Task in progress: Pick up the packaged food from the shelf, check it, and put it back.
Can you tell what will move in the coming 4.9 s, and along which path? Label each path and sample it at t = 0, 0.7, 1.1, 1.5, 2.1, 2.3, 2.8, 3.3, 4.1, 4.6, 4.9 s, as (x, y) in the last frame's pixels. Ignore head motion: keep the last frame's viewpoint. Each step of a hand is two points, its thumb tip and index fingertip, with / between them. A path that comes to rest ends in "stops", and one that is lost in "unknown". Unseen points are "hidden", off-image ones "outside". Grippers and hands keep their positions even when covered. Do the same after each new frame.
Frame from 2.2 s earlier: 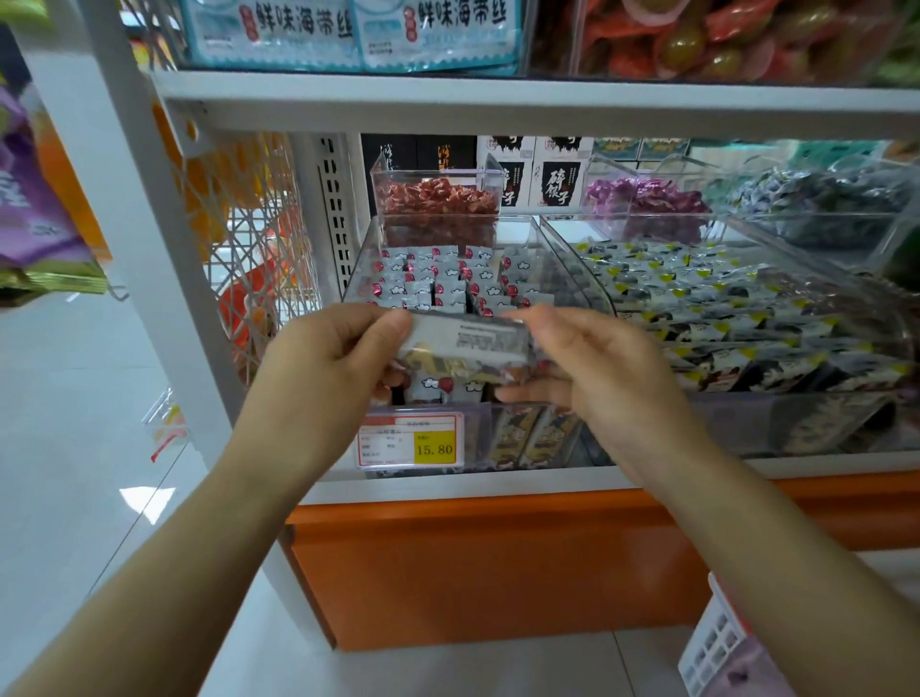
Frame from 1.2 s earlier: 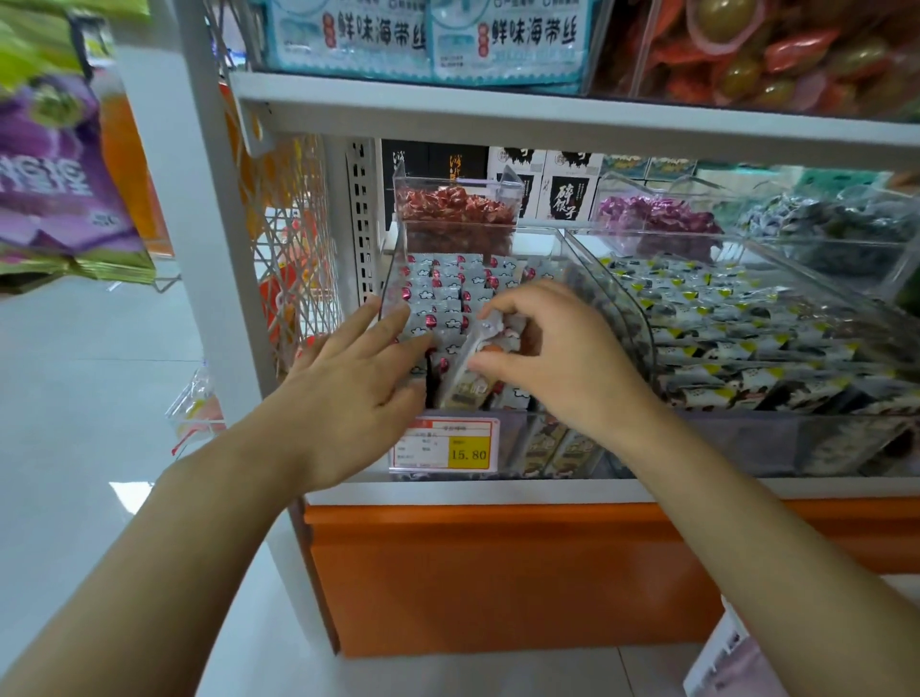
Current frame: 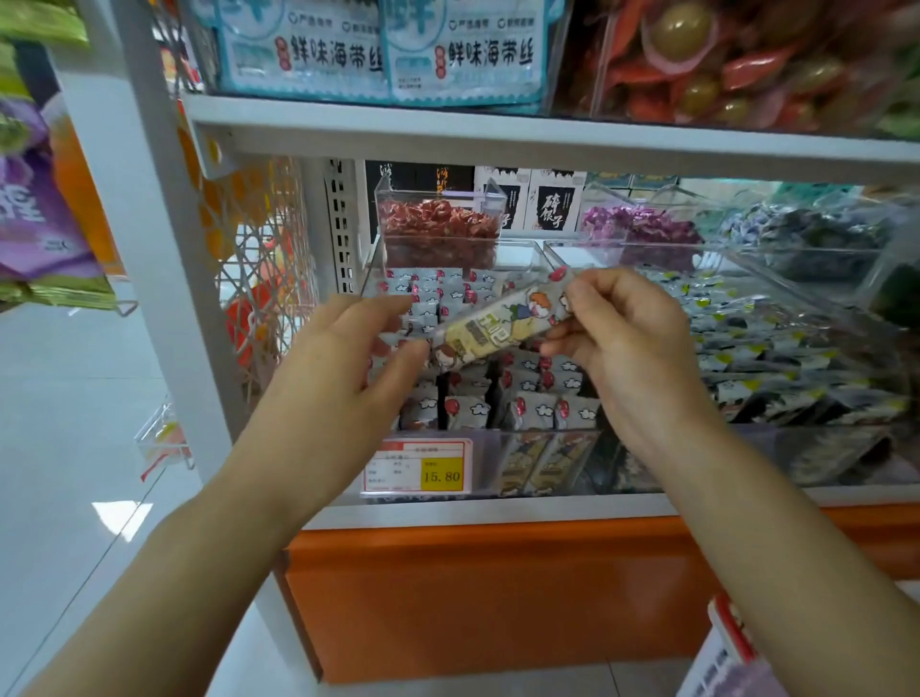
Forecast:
cartoon-printed snack bar packet: (499, 322) (518, 332) (519, 344) (519, 363) (513, 393) (486, 372) (534, 331) (452, 358) (435, 349) hidden hidden
left hand: (425, 335)/(423, 283) (433, 322)/(443, 323) (454, 323)/(471, 347) (474, 354)/(482, 320) (479, 349)/(456, 388) (444, 333)/(433, 372) (430, 385)/(433, 367) (403, 396)/(408, 395) (408, 393)/(403, 386) (387, 372)/(401, 354) (368, 363)/(391, 340)
right hand: (569, 283)/(556, 295) (602, 333)/(591, 330) (588, 341)/(587, 335) (558, 346)/(556, 344) (543, 348)/(537, 369) (534, 367)/(517, 325) (568, 312)/(563, 308) (445, 323)/(467, 298) (403, 364)/(424, 309) (445, 316)/(421, 315) (399, 335)/(404, 337)

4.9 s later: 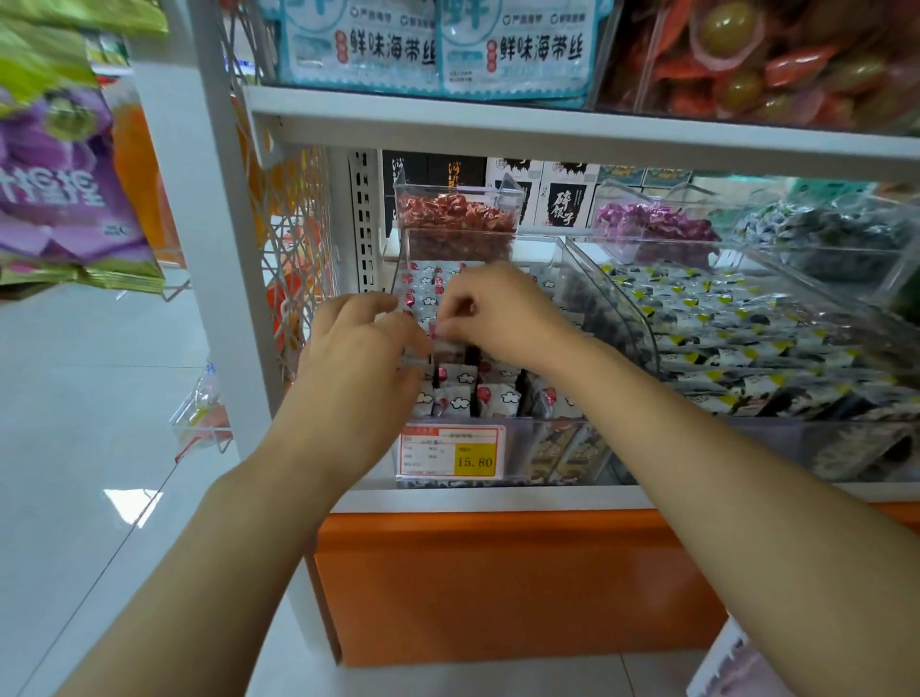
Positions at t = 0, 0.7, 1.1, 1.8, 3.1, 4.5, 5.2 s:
cartoon-printed snack bar packet: (450, 329) (538, 340) (542, 329) (549, 356) (540, 367) (465, 332) hidden
left hand: (405, 350)/(426, 329) (472, 337)/(479, 337) (469, 321)/(470, 316) (525, 353)/(515, 293) (512, 347)/(524, 341) (454, 380)/(432, 332) (439, 372)/(430, 314)
right hand: (432, 325)/(436, 326) (607, 328)/(596, 328) (612, 345)/(614, 326) (589, 333)/(573, 328) (587, 344)/(558, 336) (436, 342)/(453, 312) (435, 312)/(440, 316)

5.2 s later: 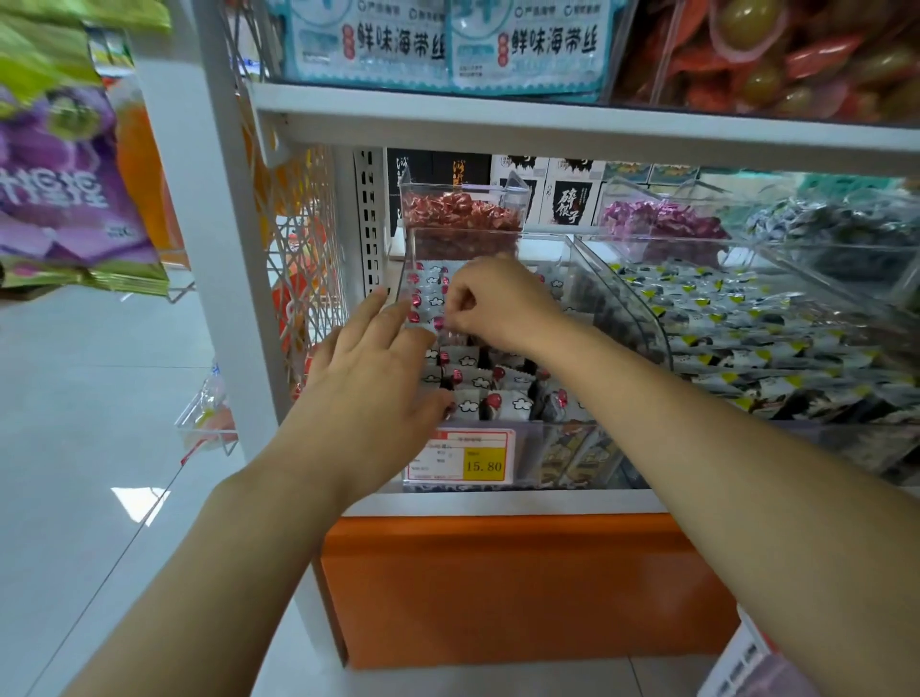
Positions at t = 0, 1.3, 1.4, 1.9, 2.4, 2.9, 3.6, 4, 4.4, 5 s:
cartoon-printed snack bar packet: (453, 322) (560, 332) (559, 335) (552, 359) (572, 377) (551, 394) (540, 360) (576, 296) (493, 301) hidden
left hand: (447, 375)/(438, 315) (489, 337)/(495, 318) (489, 343)/(496, 320) (509, 354)/(508, 324) (546, 365)/(540, 344) (522, 351)/(516, 382) (488, 334)/(508, 337) (481, 332)/(461, 292) (502, 383)/(475, 363) (479, 392)/(459, 346)
right hand: (443, 313)/(447, 317) (634, 346)/(630, 330) (636, 345)/(627, 316) (603, 349)/(610, 346) (611, 337)/(610, 356) (591, 349)/(589, 365) (620, 343)/(572, 345) (599, 288)/(605, 272) (480, 278)/(500, 262) (463, 283)/(456, 285)

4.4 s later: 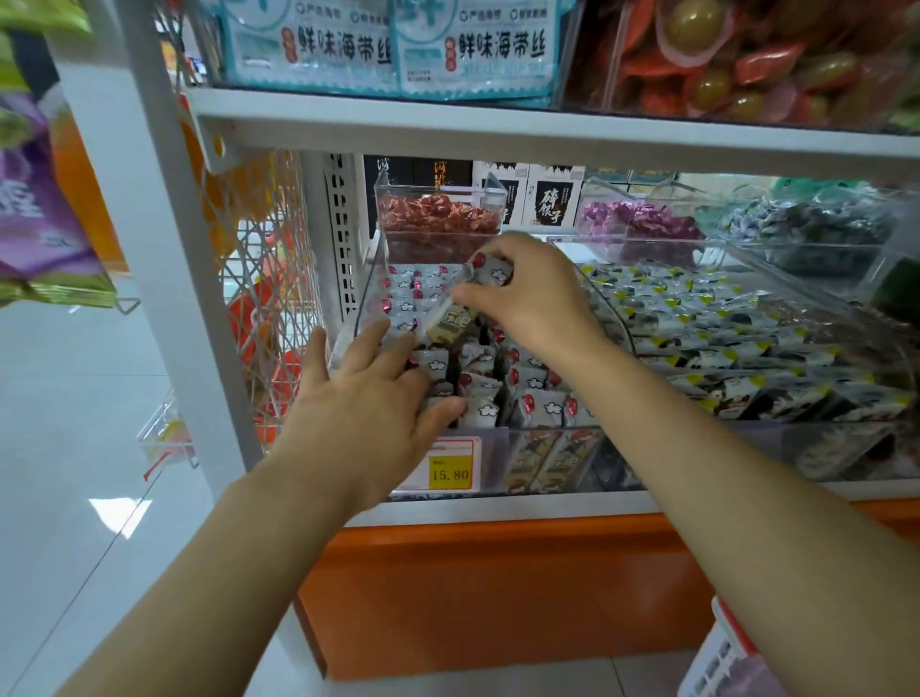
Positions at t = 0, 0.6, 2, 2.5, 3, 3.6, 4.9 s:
cartoon-printed snack bar packet: hidden hidden hidden (518, 309) (537, 329) (537, 335) (519, 389)
left hand: (463, 391)/(443, 370) (443, 400)/(426, 352) (437, 372)/(424, 340) (455, 323)/(433, 265) (462, 316)/(471, 335) (470, 308)/(468, 337) (484, 344)/(486, 370)
right hand: (446, 283)/(466, 266) (432, 288)/(424, 290) (425, 302)/(433, 304) (582, 282)/(583, 292) (608, 318)/(602, 336) (607, 326)/(610, 322) (556, 338)/(554, 362)

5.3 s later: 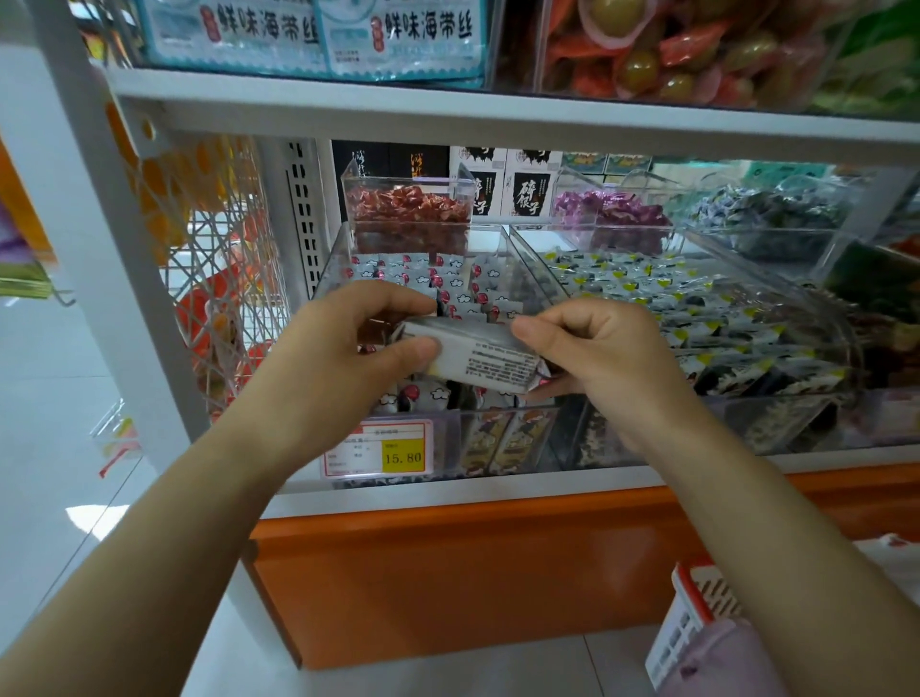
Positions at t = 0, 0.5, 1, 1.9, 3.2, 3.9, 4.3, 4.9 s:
cartoon-printed snack bar packet: (471, 355) (446, 329) (479, 270) hidden hidden hidden hidden hidden
cartoon-printed snack bar packet: hidden hidden hidden hidden (482, 321) (484, 326) (485, 339) (500, 369)
left hand: (431, 334)/(443, 303) (399, 303)/(415, 299) (391, 310)/(384, 267) (402, 351)/(381, 310) (409, 300)/(430, 304) (413, 297)/(445, 280) (429, 327)/(440, 293) (482, 351)/(449, 358)
right hand: (510, 322)/(508, 343) (498, 322)/(482, 295) (494, 255)/(522, 247) (394, 263)/(389, 277) (555, 317)/(549, 318) (548, 313)/(543, 310) (531, 324)/(513, 310) (526, 322)/(525, 336)

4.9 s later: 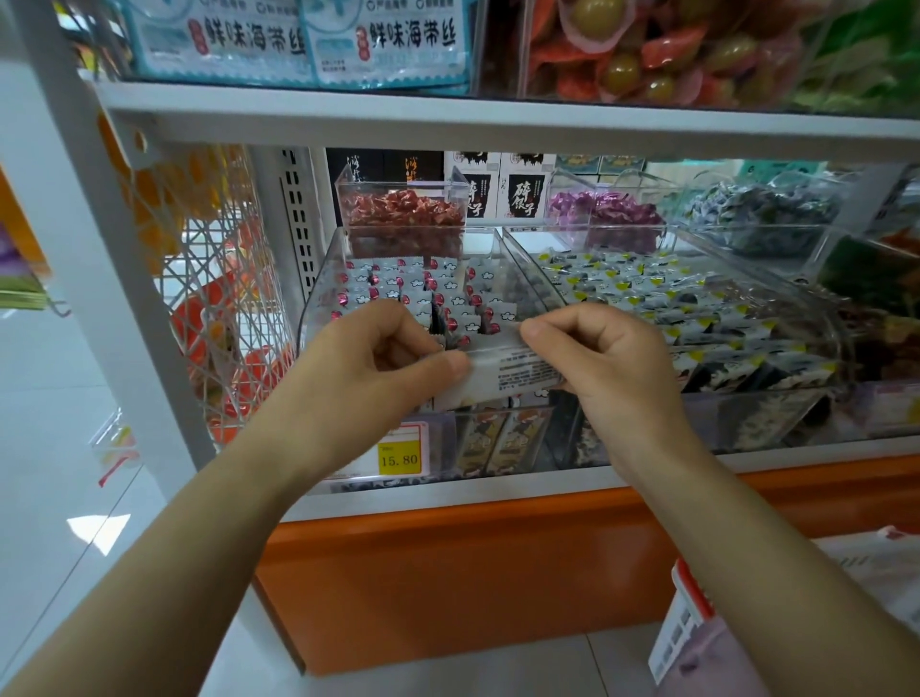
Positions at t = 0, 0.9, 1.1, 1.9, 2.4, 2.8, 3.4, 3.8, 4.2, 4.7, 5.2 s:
cartoon-printed snack bar packet: (492, 369) (475, 368) (478, 362) (410, 252) (390, 266) hidden hidden hidden hidden hidden hidden
cartoon-printed snack bar packet: hidden hidden hidden hidden hidden hidden (396, 249) (458, 290) (455, 310) (450, 311) (458, 336)
left hand: (473, 352)/(442, 360) (427, 341)/(443, 313) (423, 338)/(449, 326) (374, 327)/(352, 285) (380, 334)/(356, 297) (381, 338)/(361, 309) (369, 328)/(354, 305) (381, 304)/(364, 269) (393, 310)/(391, 321) (372, 313)/(380, 308) (409, 332)/(394, 326)
right hand: (517, 323)/(515, 337) (525, 351)/(507, 358) (528, 343)/(510, 352) (403, 226)/(422, 216) (365, 282)/(378, 266) (394, 254)/(377, 255) (417, 208)/(413, 214) (518, 263)/(512, 269) (527, 298)/(521, 307) (524, 307)/(524, 309) (510, 319)/(519, 327)

